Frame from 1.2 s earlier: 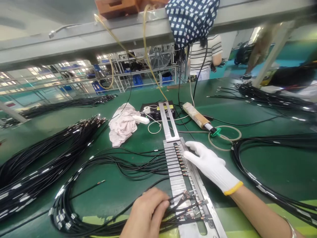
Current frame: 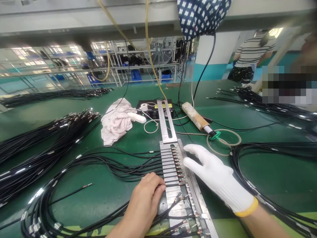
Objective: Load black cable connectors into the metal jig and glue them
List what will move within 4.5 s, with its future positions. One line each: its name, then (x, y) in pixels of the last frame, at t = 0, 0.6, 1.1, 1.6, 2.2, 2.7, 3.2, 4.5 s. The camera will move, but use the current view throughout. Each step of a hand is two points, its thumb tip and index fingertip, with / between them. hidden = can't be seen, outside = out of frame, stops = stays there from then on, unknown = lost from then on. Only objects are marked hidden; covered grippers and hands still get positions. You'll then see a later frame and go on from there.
black cable with metal connector: hidden hidden hidden hidden hidden (160, 216) (165, 220) (167, 193)
left hand: (162, 183)/(165, 191) (163, 185)/(166, 193) (165, 180)/(166, 189) (164, 185)/(168, 193) (160, 200)/(172, 190) (151, 219)/(155, 223) (160, 222)/(161, 227) (162, 192)/(160, 207)
right hand: (188, 158)/(183, 151) (187, 159)/(183, 152) (188, 159)/(182, 152) (183, 178)/(178, 154) (181, 180)/(176, 155) (184, 158)/(181, 149) (185, 159)/(181, 150) (185, 160)/(181, 153)

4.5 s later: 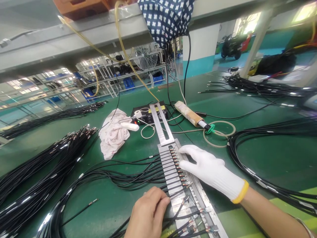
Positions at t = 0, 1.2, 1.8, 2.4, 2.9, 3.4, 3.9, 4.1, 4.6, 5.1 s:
black cable with metal connector: (171, 196) (170, 195) (172, 194) (175, 192) (163, 185) (165, 185) (164, 185) (164, 184) (170, 193) (172, 192)
left hand: (165, 196)/(166, 211) (163, 193)/(162, 209) (167, 193)/(163, 209) (171, 189)/(161, 205) (161, 181)/(155, 199) (163, 184)/(162, 194) (161, 184)/(162, 188) (161, 183)/(162, 188) (165, 191)/(169, 198) (166, 190)/(170, 199)
right hand: (184, 160)/(179, 153) (188, 164)/(182, 156) (190, 166)/(185, 155) (190, 173)/(184, 158) (184, 169)/(182, 177) (175, 174)/(174, 185) (177, 176)/(177, 186) (177, 177)/(177, 186) (185, 161)/(181, 165) (185, 161)/(181, 167)

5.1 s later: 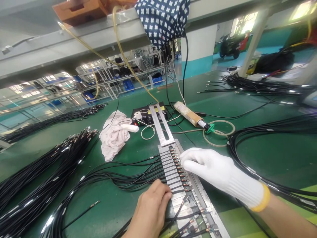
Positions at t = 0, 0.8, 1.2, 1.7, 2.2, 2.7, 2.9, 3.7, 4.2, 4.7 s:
black cable with metal connector: (173, 192) (175, 194) (176, 197) (171, 199) (171, 199) (171, 199) hidden hidden hidden hidden
black cable with metal connector: hidden hidden hidden (178, 230) (169, 211) (172, 237) (156, 229) (171, 210) (166, 210) (166, 207)
left hand: (167, 191)/(171, 199) (171, 193)/(176, 201) (174, 206)/(179, 203) (172, 228)/(173, 225) (163, 213)/(166, 223) outside (150, 229)/(157, 235) (165, 211)/(169, 220) (157, 224)/(163, 212) (158, 217)/(165, 208)
right hand: (186, 161)/(181, 167) (183, 180)/(176, 160) (187, 183)/(175, 161) unknown

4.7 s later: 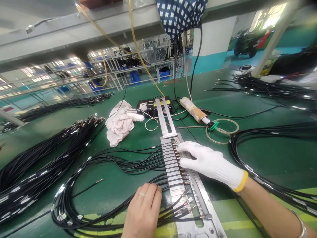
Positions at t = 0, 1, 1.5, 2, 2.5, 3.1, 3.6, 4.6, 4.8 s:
black cable with metal connector: (163, 189) (169, 187) (161, 182) (160, 181) (164, 183) (169, 186) (171, 186) (170, 186) hidden
black cable with metal connector: hidden hidden hidden hidden hidden hidden hidden (172, 207) (170, 213)
left hand: (155, 196)/(162, 190) (164, 190)/(168, 187) (153, 186)/(159, 183) (152, 187)/(159, 184) (156, 190)/(163, 187) (161, 190)/(168, 188) (163, 188)/(170, 188) (163, 209)/(170, 211) (164, 212)/(167, 221)
right hand: (182, 160)/(177, 152) (184, 169)/(178, 154) (185, 168)/(186, 172) (185, 174)/(185, 181) (185, 163)/(184, 171) (186, 157)/(185, 164) (184, 178)/(175, 159) (182, 180)/(174, 157) (181, 180)/(174, 158)

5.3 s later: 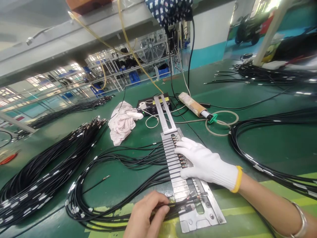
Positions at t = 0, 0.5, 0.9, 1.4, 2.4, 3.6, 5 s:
black cable with metal connector: (170, 204) (171, 187) (172, 188) (173, 188) (166, 179) (171, 177) (176, 183)
left hand: (164, 204)/(168, 210) (166, 189)/(167, 196) (167, 190)/(168, 194) (166, 190)/(170, 193) (161, 181)/(165, 188) (165, 183)/(171, 181) (167, 185)/(177, 185)
right hand: (183, 172)/(175, 152) (183, 172)/(175, 152) (184, 172)/(175, 152) (184, 171)/(175, 153) (189, 163)/(192, 170) (186, 156)/(186, 162) (186, 174)/(178, 154)

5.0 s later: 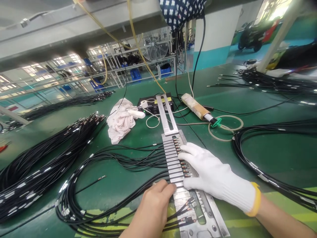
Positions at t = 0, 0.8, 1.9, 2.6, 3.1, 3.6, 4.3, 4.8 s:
black cable with metal connector: hidden (172, 213) (169, 196) (165, 206) (133, 219) (127, 225) (154, 209) (177, 192)
left hand: (166, 190)/(177, 190) (165, 206)/(173, 203) (164, 190)/(164, 204) (159, 219)/(164, 221) (121, 206)/(126, 214) (115, 229)/(120, 237) (147, 212)/(152, 213) (174, 192)/(177, 200)
right hand: (186, 179)/(178, 157) (185, 180)/(175, 158) (188, 185)/(191, 197) (190, 187)/(195, 197) unknown

